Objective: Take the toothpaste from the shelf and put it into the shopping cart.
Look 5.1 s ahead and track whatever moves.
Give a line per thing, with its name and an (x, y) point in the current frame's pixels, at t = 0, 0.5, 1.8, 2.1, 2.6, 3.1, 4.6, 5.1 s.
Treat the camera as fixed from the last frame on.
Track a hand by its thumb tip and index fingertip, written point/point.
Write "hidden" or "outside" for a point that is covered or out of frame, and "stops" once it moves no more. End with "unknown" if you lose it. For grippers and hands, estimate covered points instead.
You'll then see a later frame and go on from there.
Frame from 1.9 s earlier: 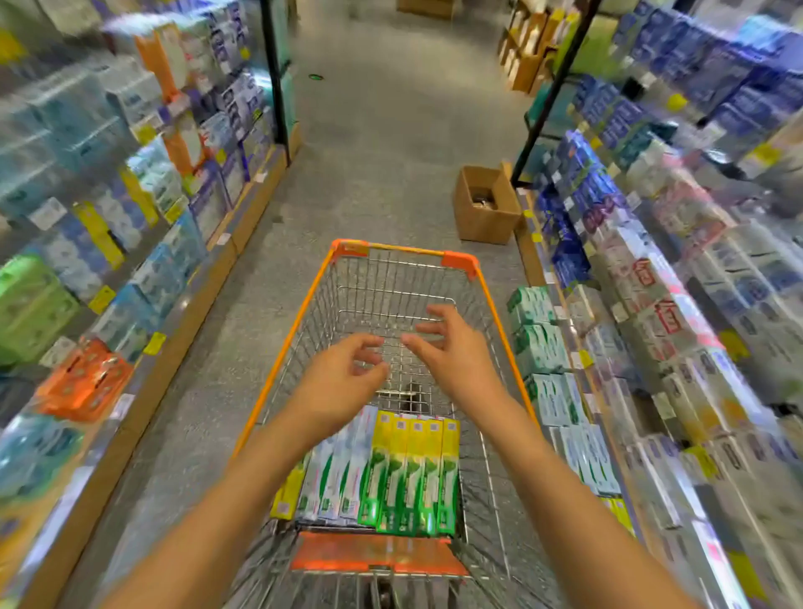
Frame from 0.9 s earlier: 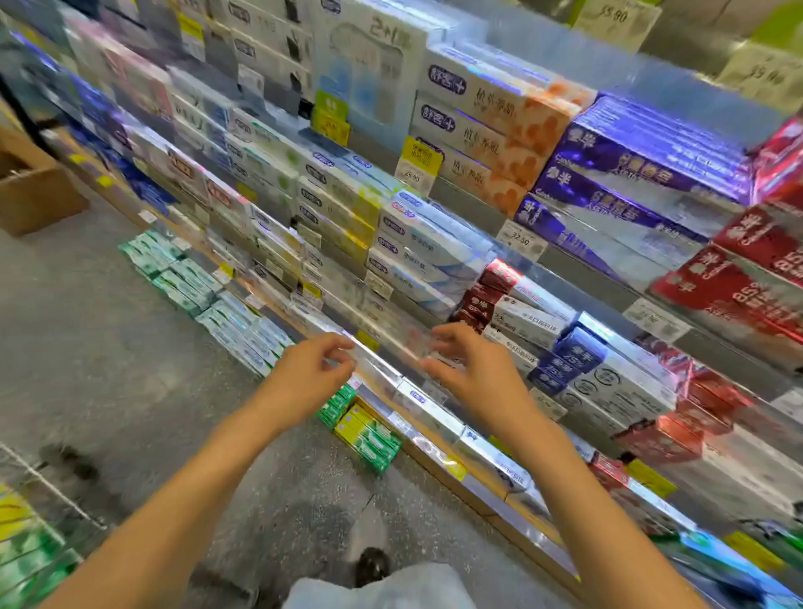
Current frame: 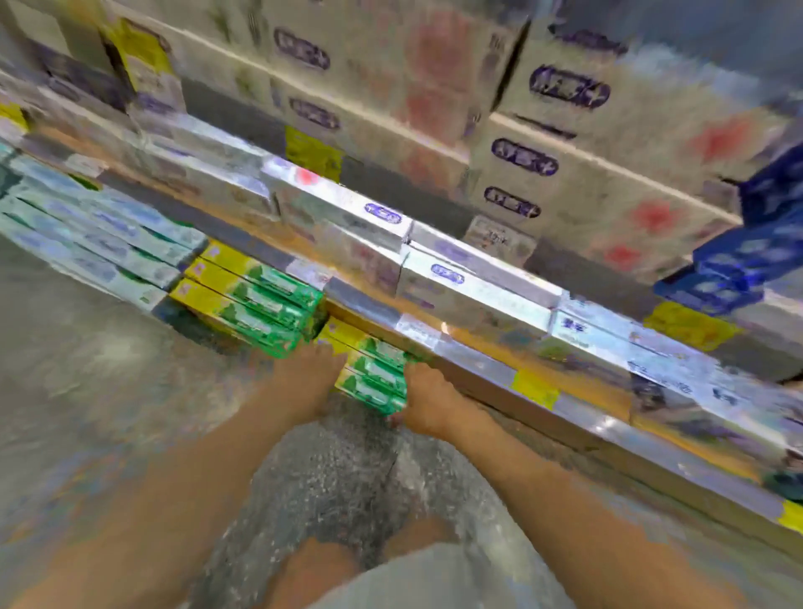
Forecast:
left hand: (327, 394)/(345, 347) (341, 385)/(360, 340) unknown
right hand: (380, 415)/(402, 379) (364, 413)/(387, 361) unknown

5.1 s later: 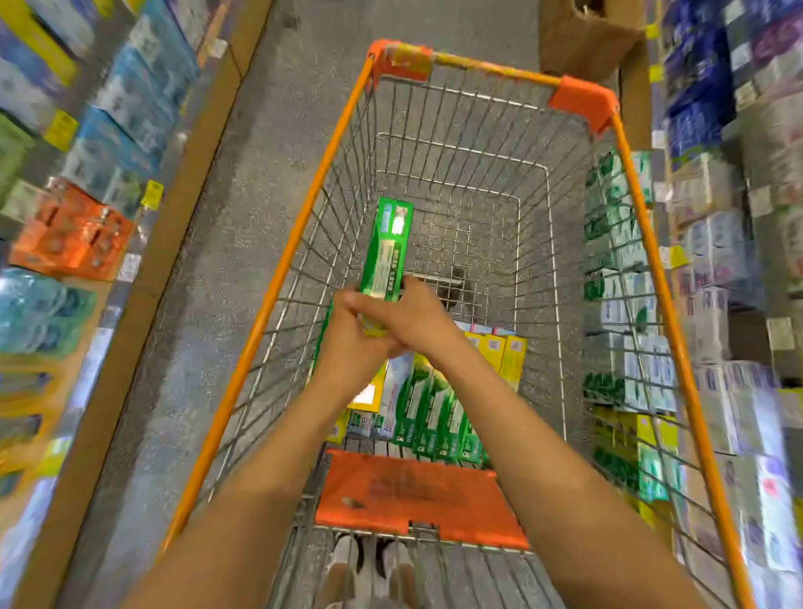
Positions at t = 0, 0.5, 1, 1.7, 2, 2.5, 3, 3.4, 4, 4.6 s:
green and yellow toothpaste box: (380, 301) (381, 376) (369, 363) stops
green and yellow toothpaste box: hidden hidden hidden (650, 544) (650, 544) (650, 544) (650, 544) (649, 538) (645, 552) (601, 528)
green and yellow toothpaste box: hidden hidden hidden (619, 537) (619, 537) (619, 537) (619, 537) (619, 537) (619, 537) (592, 526)
left hand: (401, 341)/(374, 295) (361, 319)/(330, 282) (373, 331)/(363, 297) unknown
right hand: (350, 290)/(364, 295) (361, 369)/(397, 362) (399, 364)/(429, 351) unknown

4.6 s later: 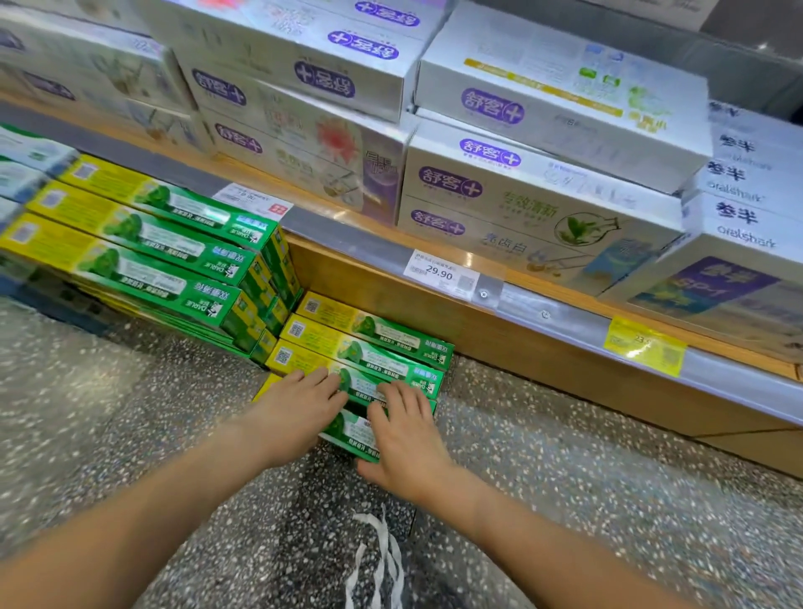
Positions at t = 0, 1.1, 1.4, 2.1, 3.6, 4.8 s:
green and yellow toothpaste box: (348, 408) outside hidden hidden hidden hidden
right hand: (358, 476)/(377, 418) outside unknown

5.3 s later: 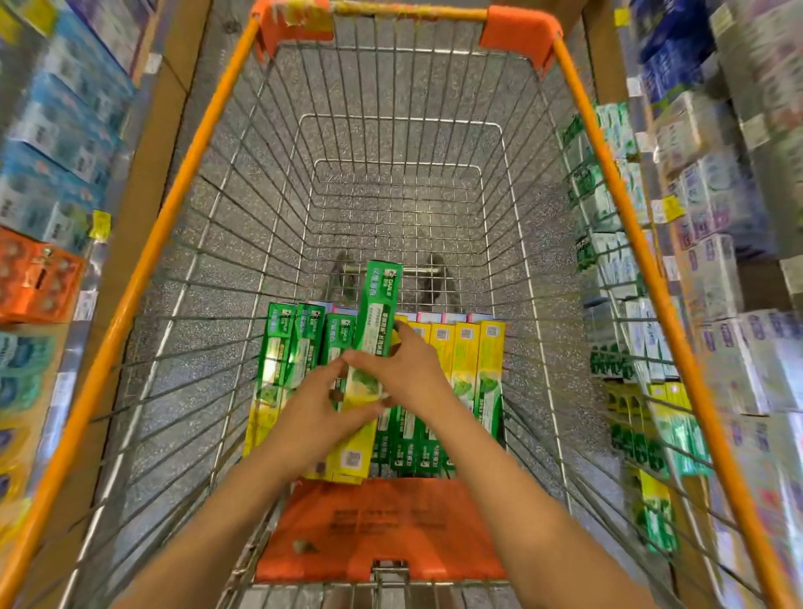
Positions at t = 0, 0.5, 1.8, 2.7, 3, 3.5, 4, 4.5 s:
green and yellow toothpaste box: (366, 372) (387, 395) hidden hidden hidden hidden hidden hidden
green and yellow toothpaste box: hidden hidden (680, 523) (680, 523) (680, 524) (662, 514) outside hidden
green and yellow toothpaste box: hidden hidden (656, 515) (656, 515) (660, 521) (644, 510) outside hidden
left hand: (379, 400)/(355, 351) (319, 368)/(305, 337) unknown
right hand: (344, 352)/(378, 330) (368, 384)/(408, 357) unknown

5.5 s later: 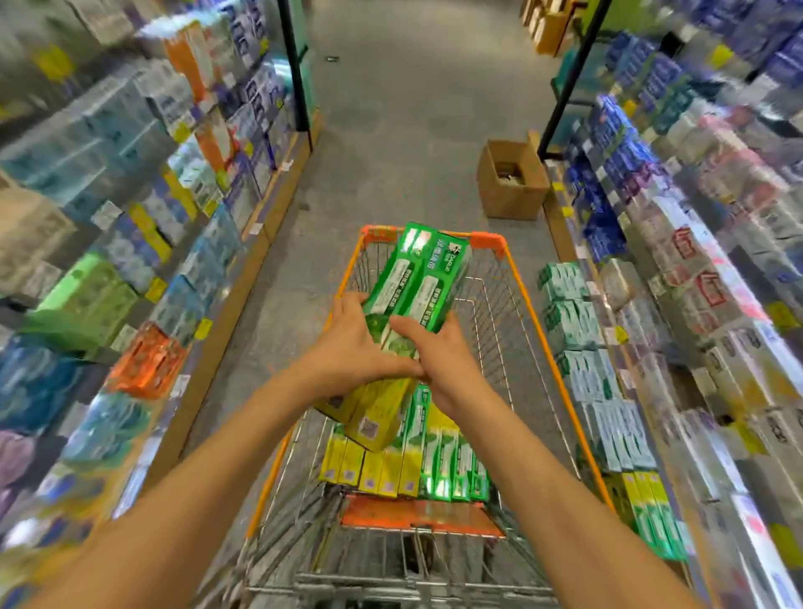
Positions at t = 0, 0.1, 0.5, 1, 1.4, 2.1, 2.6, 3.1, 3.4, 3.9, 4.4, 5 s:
green and yellow toothpaste box: (376, 316) (390, 328) (389, 367) (373, 401) (402, 401) (478, 411) (452, 441) (487, 411) stops
green and yellow toothpaste box: (410, 339) (424, 344) (473, 384) (436, 430) (434, 435) (452, 406) stops
left hand: (432, 368)/(378, 303) (430, 361)/(382, 313) (410, 382)/(383, 350) (394, 407)/(364, 383) (421, 408)/(393, 383) (450, 410)/(423, 381) (430, 405)/(412, 381) (498, 353)/(473, 322) (542, 339)/(533, 303) outside outside (718, 515)/(731, 497)
right hand: (389, 323)/(406, 306) (398, 329)/(410, 317) (462, 348)/(467, 372) (422, 409)/(445, 418) (423, 423)/(440, 442) (465, 398)/(481, 398) (442, 430)/(464, 423) (514, 376)/(524, 361) (658, 396)/(668, 380) outside outside (783, 564)/(793, 570)

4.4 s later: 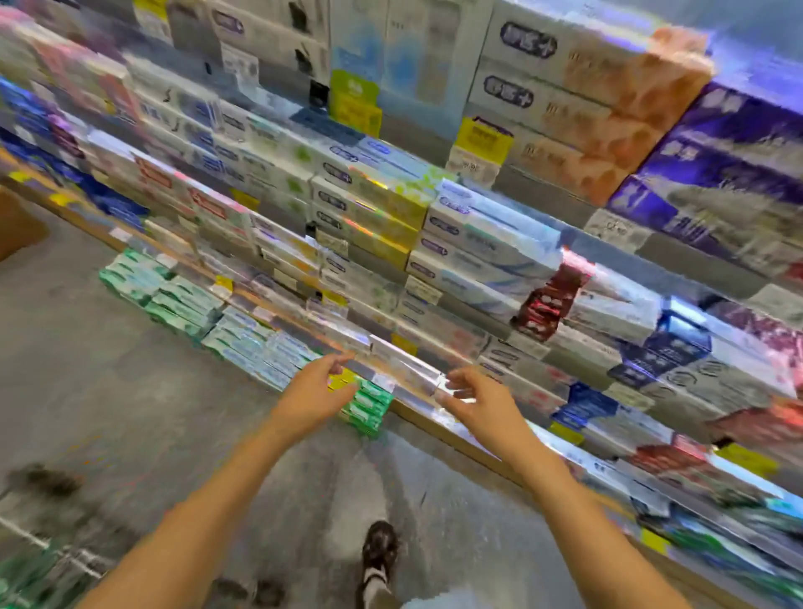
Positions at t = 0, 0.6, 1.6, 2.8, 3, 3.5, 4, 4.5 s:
green and yellow toothpaste box: (355, 396) (355, 396) (352, 397) outside outside hidden hidden hidden
green and yellow toothpaste box: (349, 411) (349, 411) (346, 410) outside outside hidden hidden outside
left hand: (364, 385)/(349, 363) (351, 388)/(352, 360) (333, 400)/(346, 382) outside unknown
right hand: (435, 394)/(442, 377) (393, 382)/(402, 374) (353, 420)/(364, 393) outside outside unknown

